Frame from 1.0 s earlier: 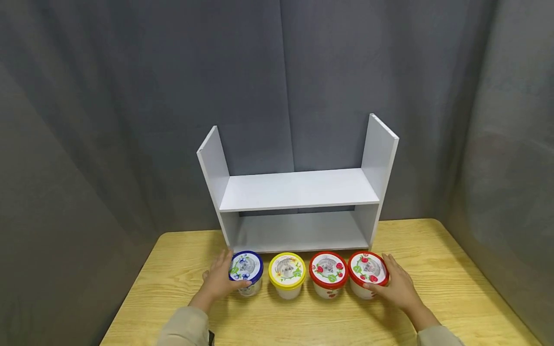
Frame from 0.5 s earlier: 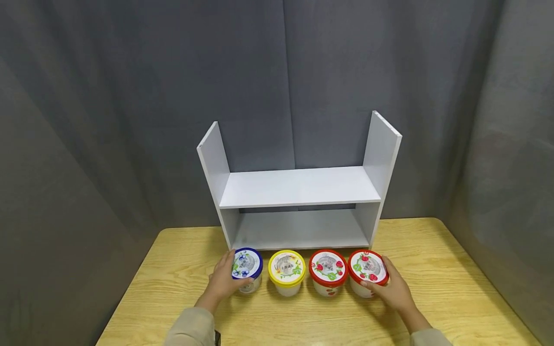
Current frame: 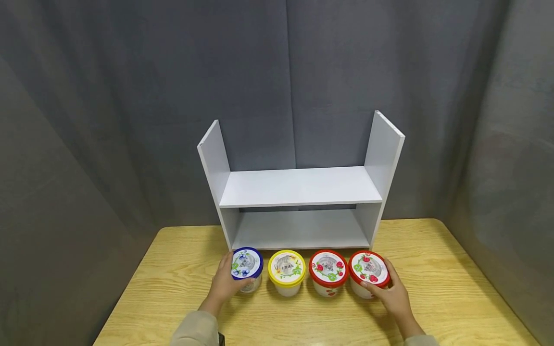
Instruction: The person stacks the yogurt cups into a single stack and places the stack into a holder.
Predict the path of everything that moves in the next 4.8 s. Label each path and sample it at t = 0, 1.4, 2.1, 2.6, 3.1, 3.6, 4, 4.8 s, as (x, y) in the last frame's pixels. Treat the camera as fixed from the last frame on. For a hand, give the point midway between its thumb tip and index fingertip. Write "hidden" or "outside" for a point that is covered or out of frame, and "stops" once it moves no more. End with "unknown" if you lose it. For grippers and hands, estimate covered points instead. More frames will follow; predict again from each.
yogurt cup with blue lid: (247, 269) (243, 258) (262, 250) (281, 249) (303, 248) (331, 250) (347, 245) (368, 250)
left hand: (246, 259) (241, 250) (257, 242) (276, 240) (299, 237) (327, 236) (341, 232) (362, 237)

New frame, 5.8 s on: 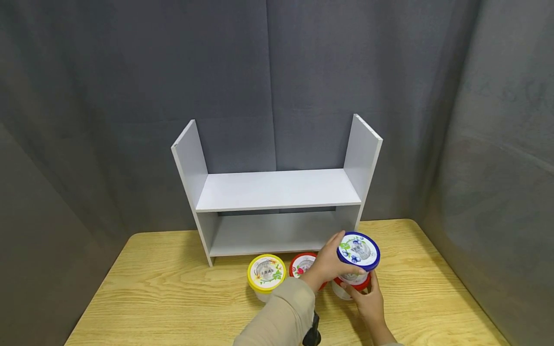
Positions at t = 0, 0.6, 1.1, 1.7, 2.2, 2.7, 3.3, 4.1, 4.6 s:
left hand: (351, 245) (348, 244) (339, 244) (323, 245) (304, 245) (287, 246) (270, 253) (264, 267) (264, 268)

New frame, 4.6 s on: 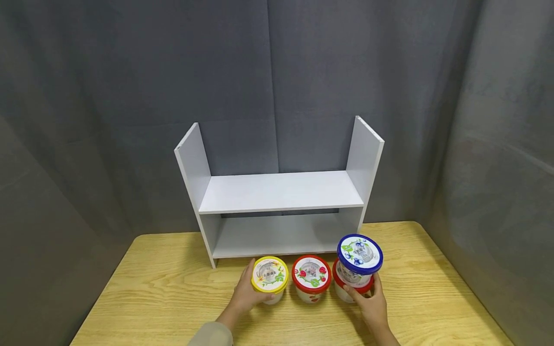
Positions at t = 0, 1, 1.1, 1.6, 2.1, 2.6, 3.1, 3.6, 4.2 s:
yogurt cup with yellow lid: (270, 280) (267, 280) (267, 278) (267, 270) (277, 260) (292, 253) (312, 243) (333, 236) (354, 235)
left hand: (267, 270) (265, 269) (265, 268) (264, 260) (272, 251) (287, 243) (306, 233) (325, 225) (345, 223)

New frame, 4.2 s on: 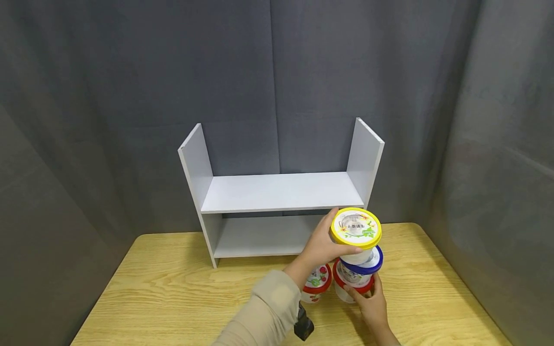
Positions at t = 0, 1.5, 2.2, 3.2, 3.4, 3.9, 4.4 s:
yogurt cup with yellow lid: (355, 235) (367, 238) stops
left hand: (346, 223) (355, 223) (328, 237) (307, 265) stops

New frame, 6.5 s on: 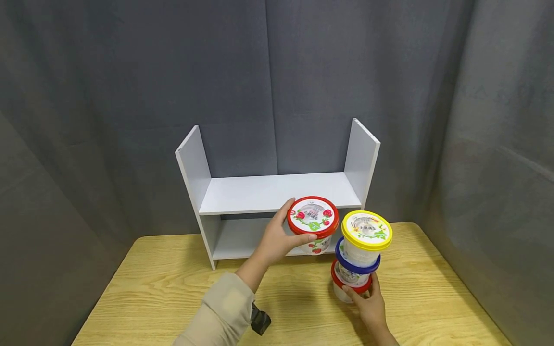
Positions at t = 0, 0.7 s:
strawberry yogurt cup with red lid: (313, 225) (337, 202)
left hand: (304, 213) (326, 189)

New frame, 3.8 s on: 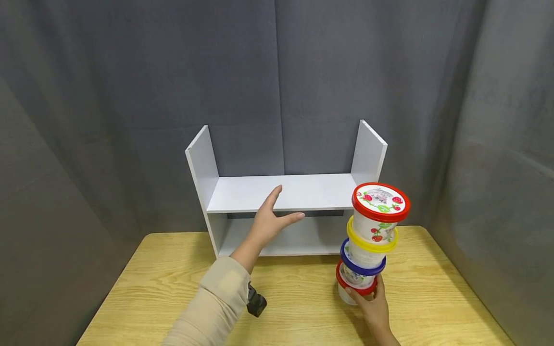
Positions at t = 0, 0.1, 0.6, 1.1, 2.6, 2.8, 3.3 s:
left hand: (292, 197) (281, 198) (241, 204) (209, 201) (211, 185) (214, 185) (225, 184)

